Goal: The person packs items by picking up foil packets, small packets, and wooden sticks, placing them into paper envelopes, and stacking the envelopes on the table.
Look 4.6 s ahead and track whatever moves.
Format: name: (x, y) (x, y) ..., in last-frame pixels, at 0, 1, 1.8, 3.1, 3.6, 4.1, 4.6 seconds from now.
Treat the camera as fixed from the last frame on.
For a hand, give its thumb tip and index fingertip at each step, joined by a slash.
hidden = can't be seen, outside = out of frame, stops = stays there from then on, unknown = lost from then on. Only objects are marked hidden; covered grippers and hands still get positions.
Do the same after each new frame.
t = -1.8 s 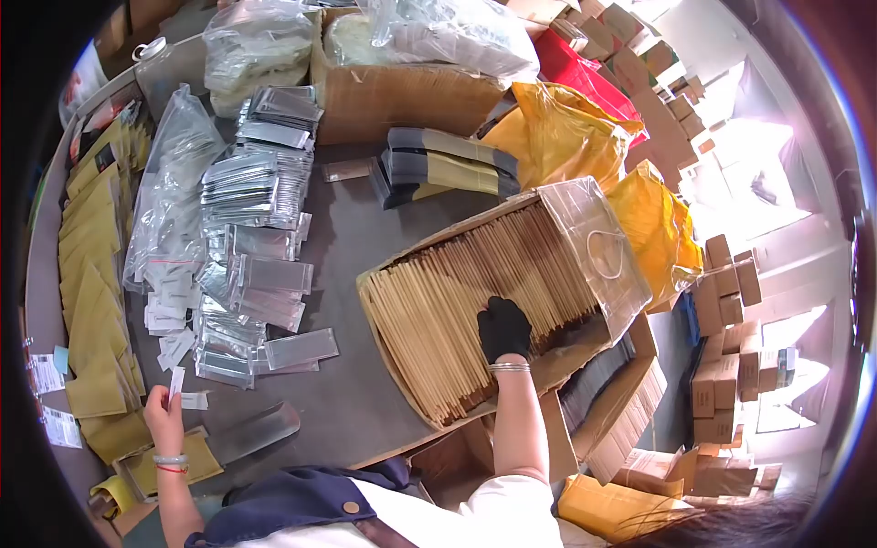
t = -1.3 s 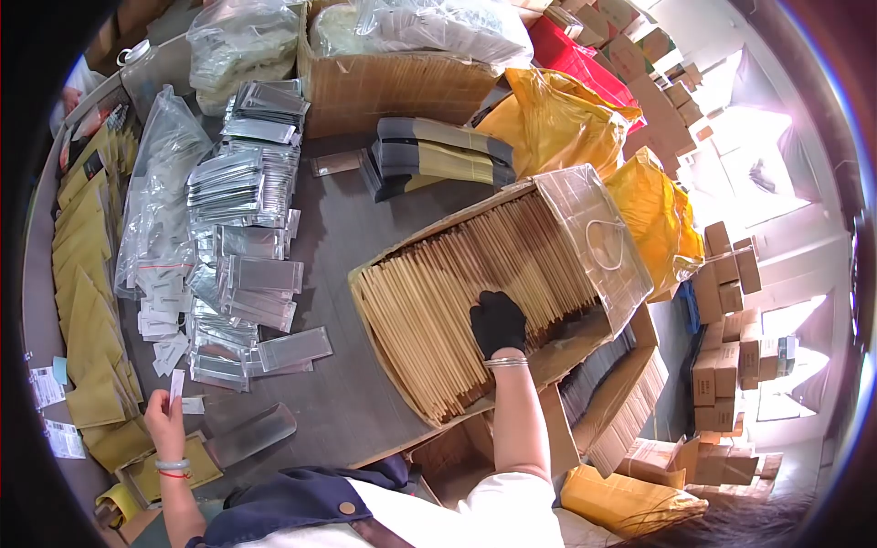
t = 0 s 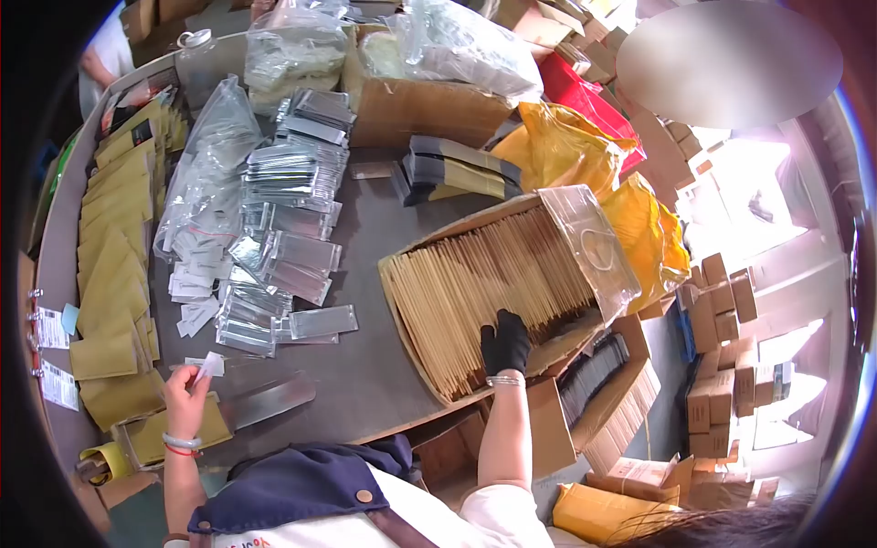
long metal guide scoop: (269, 400) (269, 400) (269, 400) (233, 413) (242, 404) stops
small white packet: (204, 367) (317, 323) (250, 405) hidden hidden hidden hidden
small white packet: (206, 367) (206, 367) (206, 367) (206, 367) (229, 364) (298, 334) (277, 396)
silver foil packet: (323, 322) (327, 318) (260, 399) hidden hidden hidden hidden
silver foil packet: (308, 337) (308, 337) (308, 337) (308, 337) (308, 337) (312, 331) (283, 395)
thin wooden sticks: hidden (372, 340) (260, 393) hidden hidden hidden hidden
tan paper envelope: (175, 432) (175, 432) (180, 429) (107, 360) stops
left hand: (201, 379)/(197, 375) (306, 331)/(305, 322) (245, 435)/(222, 395) (228, 417)/(185, 387) (222, 372)/(216, 369) (292, 347)/(286, 326) (266, 410)/(258, 389)
right hand: (489, 329)/(496, 319) (358, 363)/(355, 357) (287, 387)/(274, 381) (261, 430)/(248, 393) (468, 320)/(480, 314) (491, 314)/(499, 314) (344, 364)/(333, 351)

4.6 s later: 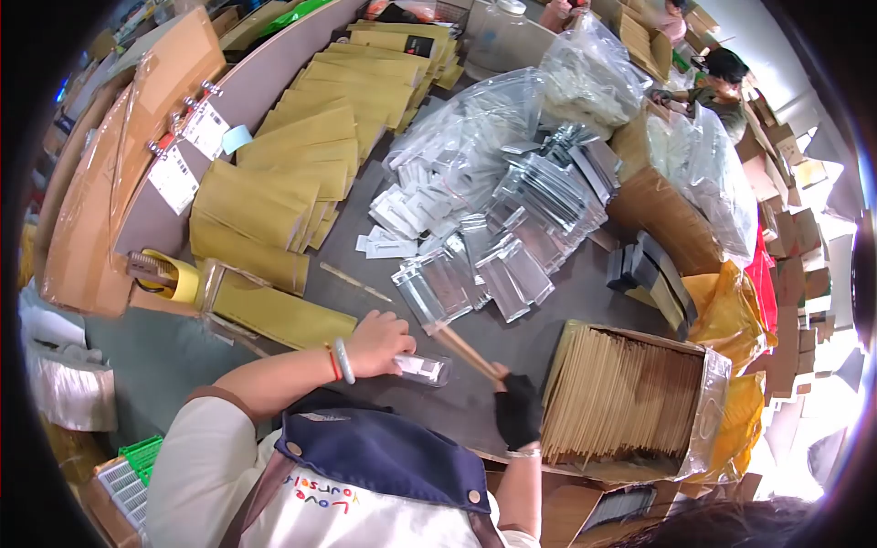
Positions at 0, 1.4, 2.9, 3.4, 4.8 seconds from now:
long metal guide scoop: (411, 369) (408, 352) (400, 360) (400, 360) (420, 345)
small white packet: hidden hidden (449, 294) (436, 312) hidden
silver foil packet: hidden (438, 286) (457, 291) (438, 315) hidden
tan paper envelope: hidden (275, 312) (256, 190) stops
left hand: (399, 371)/(407, 350) (351, 346)/(332, 294) (433, 297)/(441, 278) (427, 323)/(422, 308) (318, 284)/(317, 250)
right hand: (500, 384)/(500, 369) (421, 380)/(443, 348) (602, 418)/(609, 421) (614, 421)/(622, 418) (428, 375)/(453, 350)

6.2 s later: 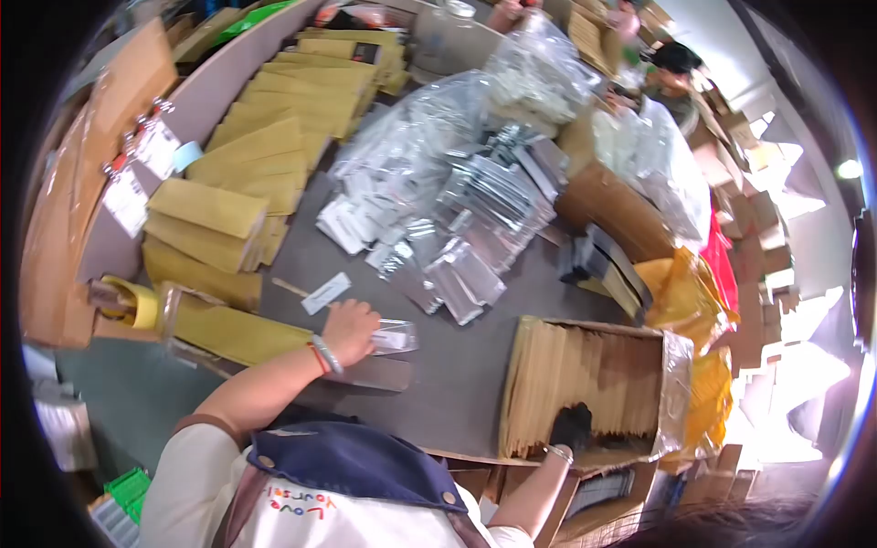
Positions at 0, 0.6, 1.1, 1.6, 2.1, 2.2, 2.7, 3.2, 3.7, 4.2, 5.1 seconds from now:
long metal guide scoop: (371, 373) (371, 373) (371, 373) (370, 344) (366, 373) (362, 374) (367, 370) (367, 370) (367, 370) (367, 370) (371, 360)
small white packet: (388, 337) (348, 372) (343, 368) hidden hidden hidden hidden hidden hidden hidden hidden
small white packet: (326, 292) (326, 292) (326, 292) (326, 292) (326, 292) (326, 292) (330, 288) (380, 340) (356, 369) (345, 372) hidden
silver foil packet: (391, 336) (354, 372) (356, 368) hidden hidden hidden hidden hidden hidden hidden hidden
silver foil packet: (388, 344) (388, 344) (388, 344) (388, 344) (388, 344) (388, 344) (388, 344) (387, 332) (358, 370) (352, 367) hidden
thin wooden sticks: hidden (449, 350) (374, 363) hidden hidden hidden hidden hidden hidden hidden hidden
thin wooden sticks: hidden hidden hidden hidden hidden hidden hidden hidden (514, 333) (363, 364) hidden
tan paper envelope: (244, 336) (234, 332) (258, 342) (225, 270) (201, 214) stops
left hand: (372, 344)/(373, 330) (319, 380)/(323, 341) (324, 384)/(335, 343) (278, 313)/(287, 307) (311, 359)/(284, 307) (311, 359)/(284, 307) (324, 303)/(316, 290) (367, 343)/(364, 326) (335, 381)/(338, 357) (324, 389)/(330, 346) (330, 379)/(346, 347)
right hand: (564, 411)/(570, 410) (484, 385)/(486, 379) (400, 372)/(403, 360) (374, 386)/(390, 355) (373, 397)/(389, 364) (364, 397)/(381, 364) (460, 370)/(474, 355) (566, 413)/(566, 415) (527, 387)/(527, 382) (372, 367)/(375, 365) (354, 358)/(368, 341)

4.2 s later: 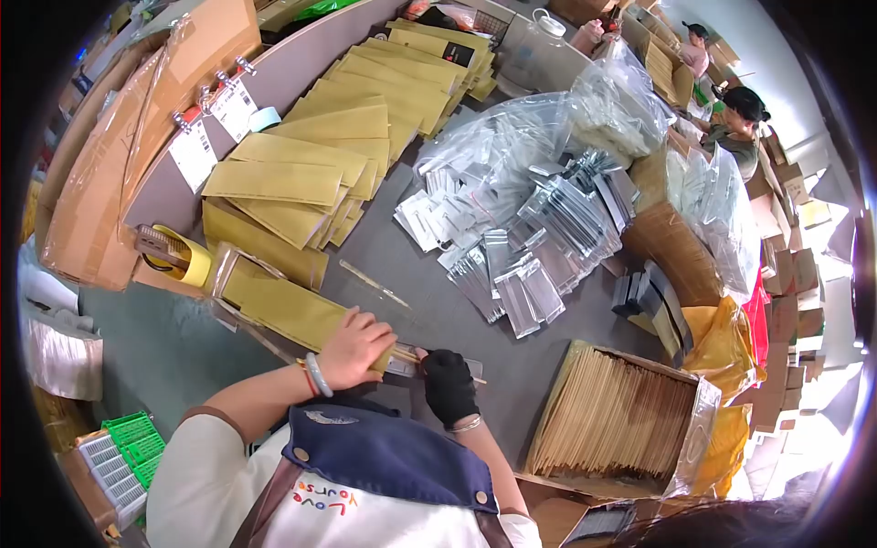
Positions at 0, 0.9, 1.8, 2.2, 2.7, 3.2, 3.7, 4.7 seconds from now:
long metal guide scoop: (428, 366) (425, 358) (424, 360) (398, 358) (411, 363) stops
single pale wooden stick: (374, 284) (374, 284) (374, 284) (374, 284) (418, 280) (406, 318) (419, 329) (493, 494)
tan paper envelope: (299, 312) (315, 318) (273, 181) stops
bunch of small white packets: (425, 219) (425, 219) (425, 219) (425, 219) (426, 237) (415, 261) (395, 260) (395, 260)
left hand: (374, 378)/(391, 337) (382, 370)/(407, 341) (368, 345)/(350, 294) (367, 343)/(359, 290) (403, 259)/(418, 241) (393, 285)/(403, 278) (423, 287)/(423, 281) (465, 326)/(471, 322)
right hand: (427, 365)/(430, 363) (411, 353)/(429, 339) (424, 387)/(451, 360) (373, 355)/(390, 325) (427, 291)/(437, 272) (422, 325)/(429, 321) (429, 334)/(432, 324) (474, 497)/(474, 494)

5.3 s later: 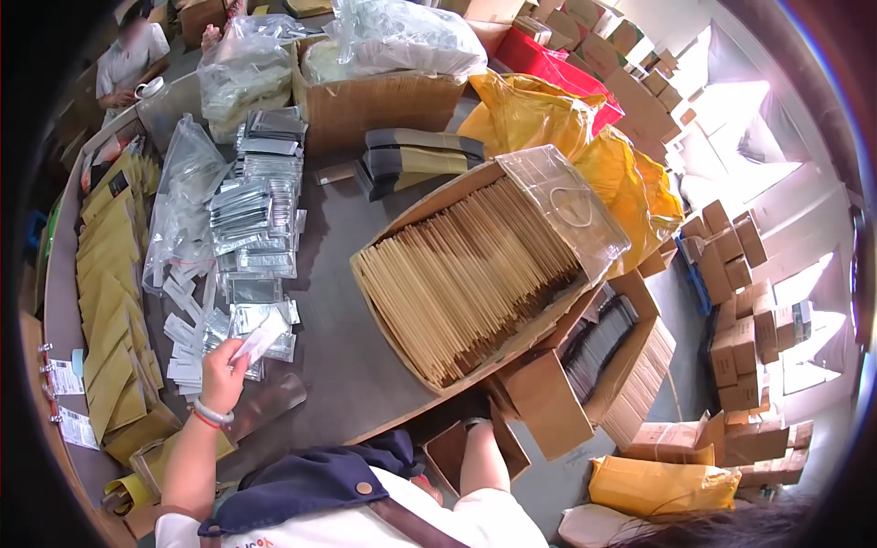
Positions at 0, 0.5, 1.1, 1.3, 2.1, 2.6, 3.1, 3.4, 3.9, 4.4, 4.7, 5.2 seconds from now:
long metal guide scoop: (267, 404) (267, 404) (267, 404) (267, 404) (267, 404) (267, 404) (269, 406) (288, 385) (286, 390) (289, 387) (289, 388) (281, 402)
small white packet: (256, 341) (247, 377) (267, 412) (267, 410) (274, 410) (274, 410) hidden hidden hidden hidden hidden hidden
silver foil packet: (262, 336) (258, 384) (265, 405) (263, 404) (259, 410) (259, 410) hidden hidden hidden hidden hidden hidden
thin wooden sticks: hidden hidden hidden hidden (294, 353) (272, 400) hidden hidden hidden hidden hidden hidden
tan paper envelope: (178, 459) (178, 459) (178, 459) (178, 459) (182, 455) (189, 450) (165, 450) (109, 395) (97, 287) (102, 292) hidden hidden
pile of tan paper envelopes: (114, 295) (114, 295) (114, 295) (114, 295) (114, 295) (114, 295) (114, 295) (110, 311) (120, 254) (118, 254) (114, 275) (120, 312)
left hand: (243, 358)/(242, 349) (240, 388)/(236, 377) (249, 424)/(242, 407) (245, 420)/(236, 404) (237, 454)/(211, 419) (251, 446)/(226, 409) (217, 435)/(216, 431) (162, 433)/(120, 390) (142, 334)/(106, 292) (137, 335)/(105, 299) (156, 386)/(138, 355) (227, 430)/(189, 410)
right hand: (455, 394)/(460, 390) (453, 367)/(461, 363) (434, 424)/(436, 417) (436, 344)/(441, 333) (336, 356)/(332, 347) (290, 394)/(290, 387) (281, 429)/(268, 398) (297, 408)/(299, 377) (284, 403)/(284, 368) (292, 409)/(291, 377) (295, 412)/(294, 382) (281, 427)/(277, 395)

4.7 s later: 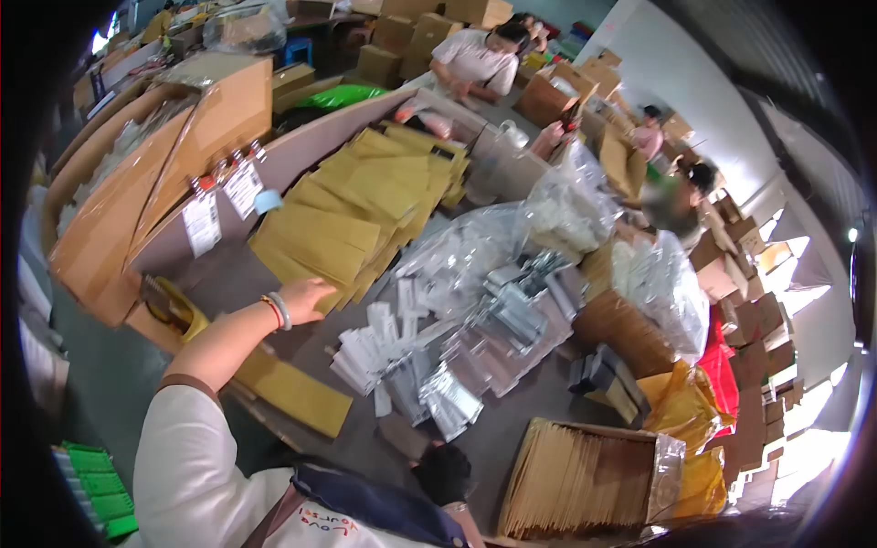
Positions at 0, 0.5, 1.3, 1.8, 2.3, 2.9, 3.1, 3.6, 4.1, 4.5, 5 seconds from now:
long metal guide scoop: (408, 441) (400, 446) (373, 434) (387, 441) (387, 441) (387, 441) (387, 441) (391, 439) (401, 438) (370, 435) (389, 438)
small white packet: hidden hidden hidden (395, 356) (459, 393) (380, 436) (380, 436) hidden hidden hidden hidden
silver foil packet: hidden (457, 393) (457, 393) (457, 393) (467, 399) (388, 437) (388, 437) hidden hidden hidden hidden
tan paper envelope: (288, 389) (278, 378) (281, 382) (281, 382) (281, 382) (278, 380) (282, 384) (294, 390) (263, 290) stops
pile of tan paper envelopes: (359, 205) (333, 230) stops
left hand: (317, 321)/(331, 288) (351, 424)/(339, 379) (354, 393)/(356, 360) (386, 362)/(384, 360) (452, 397)/(459, 386) (352, 442)/(364, 410) (350, 451)/(367, 414) (363, 438)/(376, 428) (342, 411)/(335, 367) (348, 422)/(336, 375) (372, 367)/(376, 354)
right hand: (412, 466)/(433, 450) (402, 469)/(425, 451) (375, 446)/(391, 421) (559, 497)/(572, 499) (564, 500)/(569, 500) (436, 463)/(434, 451) (409, 455)/(408, 443) (380, 452)/(402, 428) (408, 462)/(432, 441) (371, 455)/(389, 430) (465, 438)/(492, 426)

